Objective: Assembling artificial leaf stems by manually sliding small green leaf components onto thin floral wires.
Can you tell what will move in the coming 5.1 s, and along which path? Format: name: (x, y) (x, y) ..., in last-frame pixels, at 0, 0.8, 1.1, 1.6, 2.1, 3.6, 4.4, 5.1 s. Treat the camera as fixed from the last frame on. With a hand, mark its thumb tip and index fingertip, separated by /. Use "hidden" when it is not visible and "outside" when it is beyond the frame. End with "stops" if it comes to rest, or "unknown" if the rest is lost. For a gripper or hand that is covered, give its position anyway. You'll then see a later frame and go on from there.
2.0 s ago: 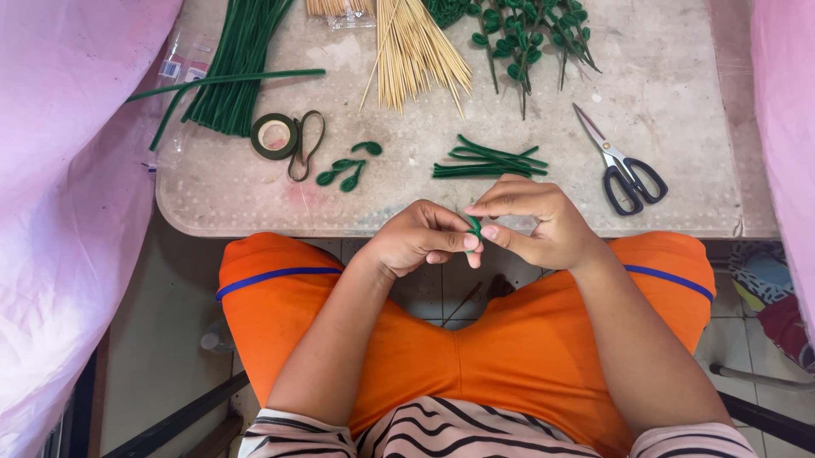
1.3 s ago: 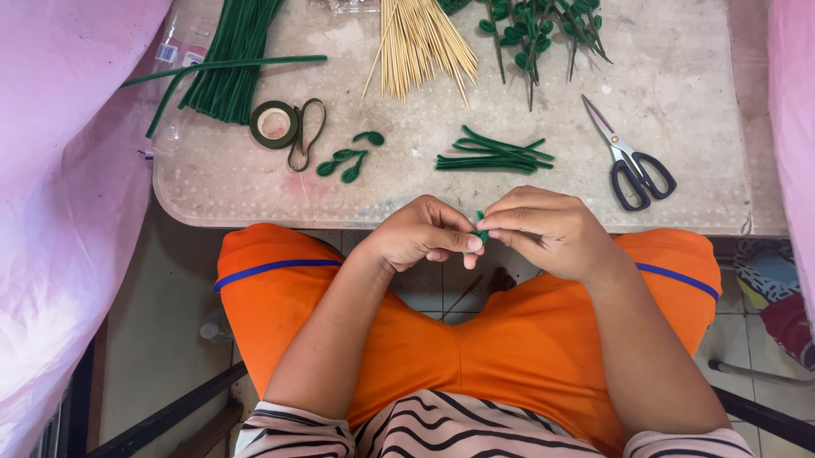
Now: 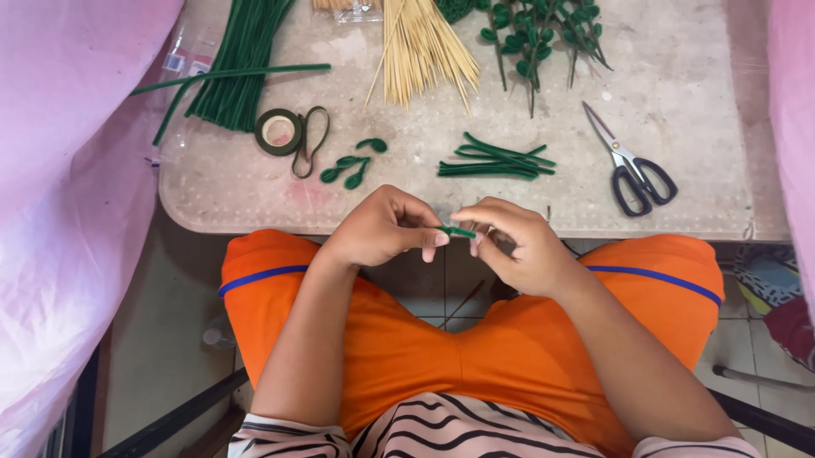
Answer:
green pipe cleaner leaf: (456, 232) (459, 224) (461, 218) (426, 203) (356, 169) stops
short green pipe cleaner: hidden hidden hidden hidden hidden (469, 257) (462, 243) (476, 204)
left hand: (440, 242)/(447, 241) (452, 228)/(461, 231) (455, 226)/(461, 227) (425, 212)/(431, 208) (343, 160)/(336, 147) (476, 234)/(480, 253) (472, 219)/(478, 227) (471, 206)/(471, 207)
right hand: (481, 235)/(452, 211) (464, 226)/(472, 237) (472, 214)/(463, 208) (475, 214)/(471, 205) (513, 176)/(509, 170) (491, 210)/(477, 189) (495, 213)/(489, 214) (484, 206)/(484, 200)

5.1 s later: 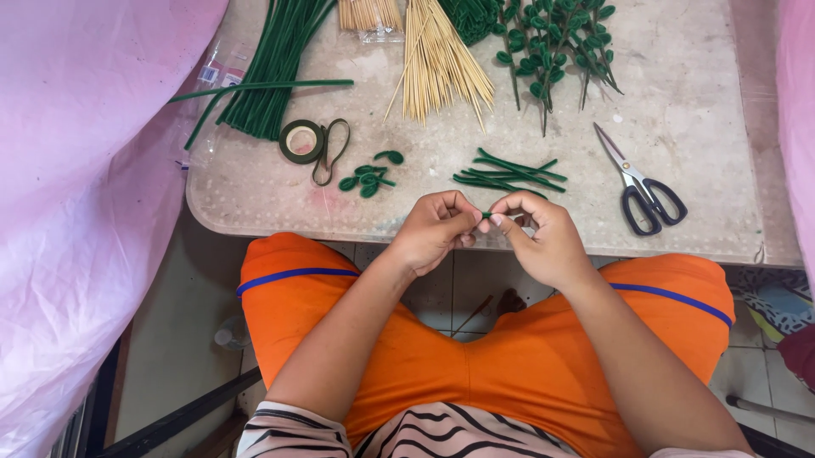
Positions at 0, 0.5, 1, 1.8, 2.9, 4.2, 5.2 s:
short green pipe cleaner: (486, 216) (489, 226) (496, 226) (492, 224) (487, 232) (509, 212) (508, 210)
left hand: (481, 218)/(481, 219) (485, 214)/(485, 244) (492, 222)/(494, 224) (473, 225)/(480, 225) (476, 217)/(483, 218) (496, 215)/(499, 208) (506, 225)/(502, 232)
right hand: (494, 218)/(494, 213) (497, 226)/(493, 225) (504, 227)/(500, 231) (507, 222)/(504, 221) (488, 223)/(485, 215) (498, 226)/(495, 225) (503, 220)/(500, 225)

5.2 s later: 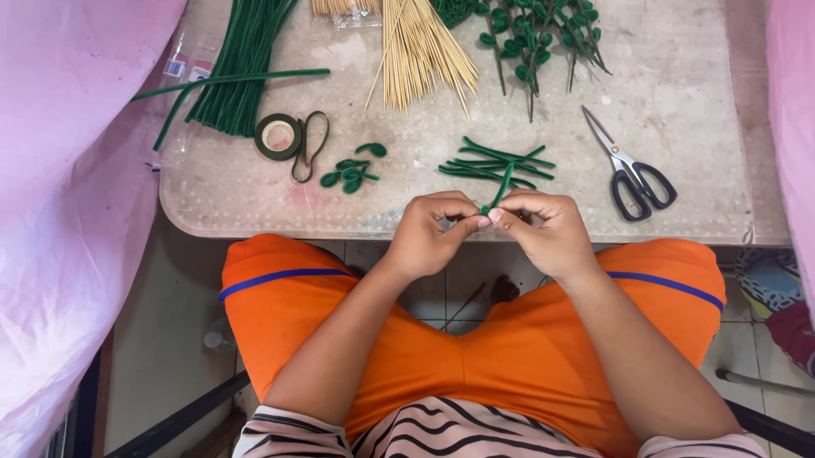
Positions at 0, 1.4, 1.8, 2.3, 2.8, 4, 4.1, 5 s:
short green pipe cleaner: (494, 202) (482, 204) (471, 218) (488, 222) (484, 249) (477, 244) (477, 242) (470, 237)
left hand: (492, 219)/(488, 226) (482, 207)/(472, 217) (466, 228)/(465, 230) (487, 230)/(492, 232) (489, 255)/(489, 256) (476, 252)/(481, 250) (475, 244)/(483, 247) (472, 246)/(479, 242)
right hand: (489, 213)/(487, 218) (494, 209)/(496, 212) (482, 212)/(470, 211) (490, 205)/(487, 213) (476, 234)/(468, 227) (487, 243)/(490, 253) (486, 245)/(490, 253) (480, 229)/(475, 231)

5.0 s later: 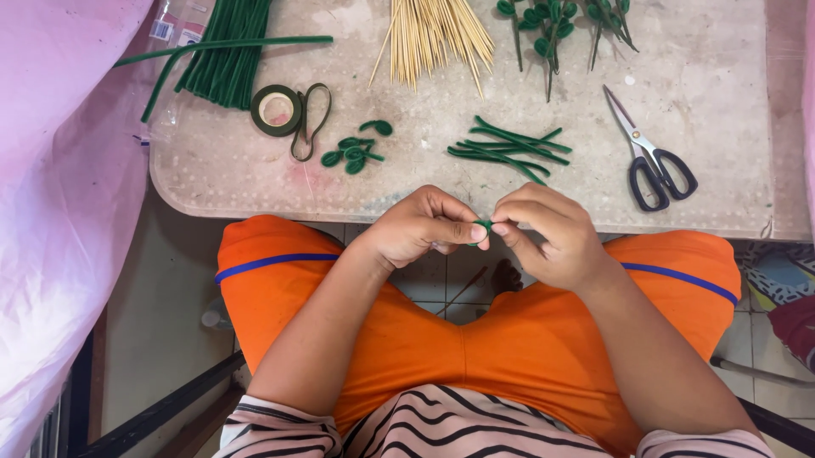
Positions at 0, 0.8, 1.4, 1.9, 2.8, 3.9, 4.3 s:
short green pipe cleaner: (483, 226) (480, 226) (472, 214) (467, 204) (472, 211) (498, 197) (408, 158)
left hand: (484, 235)/(492, 231) (476, 228)/(479, 231) (468, 213)/(479, 217) (463, 210)/(470, 210) (459, 212)/(468, 216) (435, 170)/(452, 176) (414, 156)/(419, 154)
right hand: (494, 219)/(489, 220) (488, 225)/(480, 223) (481, 217)/(479, 233) (483, 204)/(471, 198) (493, 214)/(485, 199) (510, 201)/(506, 223) (478, 211)/(474, 198)

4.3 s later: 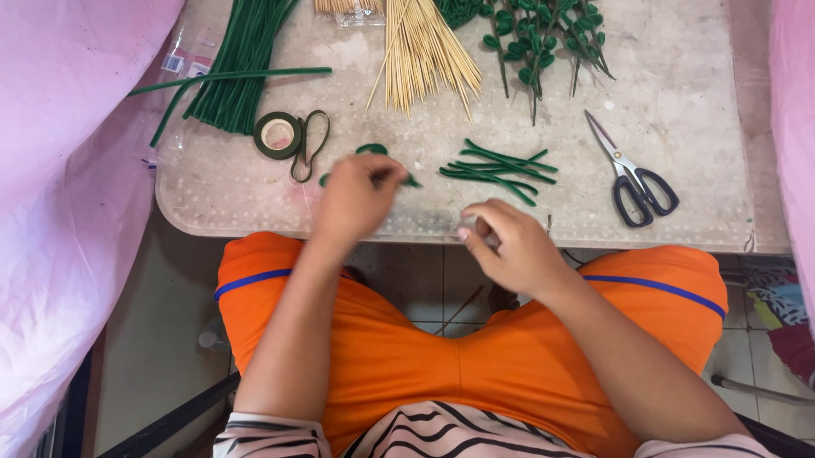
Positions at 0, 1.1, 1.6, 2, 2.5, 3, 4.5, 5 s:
short green pipe cleaner: (399, 178) hidden hidden hidden hidden (353, 157) stops
short green pipe cleaner: hidden hidden hidden hidden (531, 150) (519, 142) (474, 214) (486, 233)
bunch of short green pipe cleaners: (500, 168) (508, 160) (516, 161) (517, 161) (516, 165) stops
left hand: (405, 176)/(410, 175) (363, 149)/(359, 152) (383, 162)/(382, 164) (388, 166)/(387, 168) (387, 170)/(387, 172) (409, 175)/(413, 173) (468, 200)/(477, 212) (485, 237)/(472, 234)
right hand: (466, 227)/(462, 215) (520, 170)/(516, 160) (547, 154)/(542, 145) (532, 174)/(533, 158) (543, 162)/(541, 157) (532, 159)/(527, 151) (482, 214)/(482, 208) (489, 235)/(489, 228)

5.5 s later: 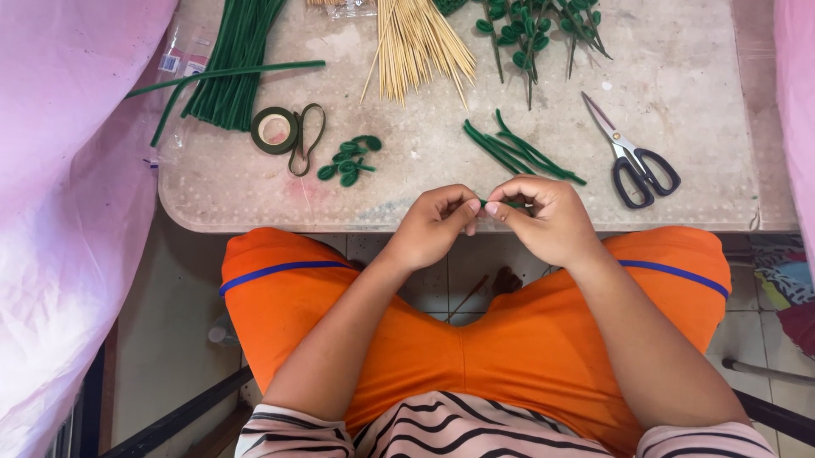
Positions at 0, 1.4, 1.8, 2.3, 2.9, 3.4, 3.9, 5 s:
short green pipe cleaner: (486, 204) (475, 215) (475, 224) (488, 177) (496, 182) (482, 199) (493, 172) (482, 180)
left hand: (477, 201)/(487, 215) (463, 186)/(470, 191) (465, 194)/(473, 196) (471, 197)/(479, 196) (472, 209)/(478, 206) (458, 215)/(464, 213) (468, 173)/(469, 167) (480, 192)/(480, 184)
right hand: (490, 205)/(488, 201) (469, 216)/(464, 217) (480, 203)/(476, 192) (483, 198)/(484, 203) (483, 200)/(481, 200) (482, 210)/(487, 217) (482, 179)/(484, 174) (480, 180)/(483, 180)

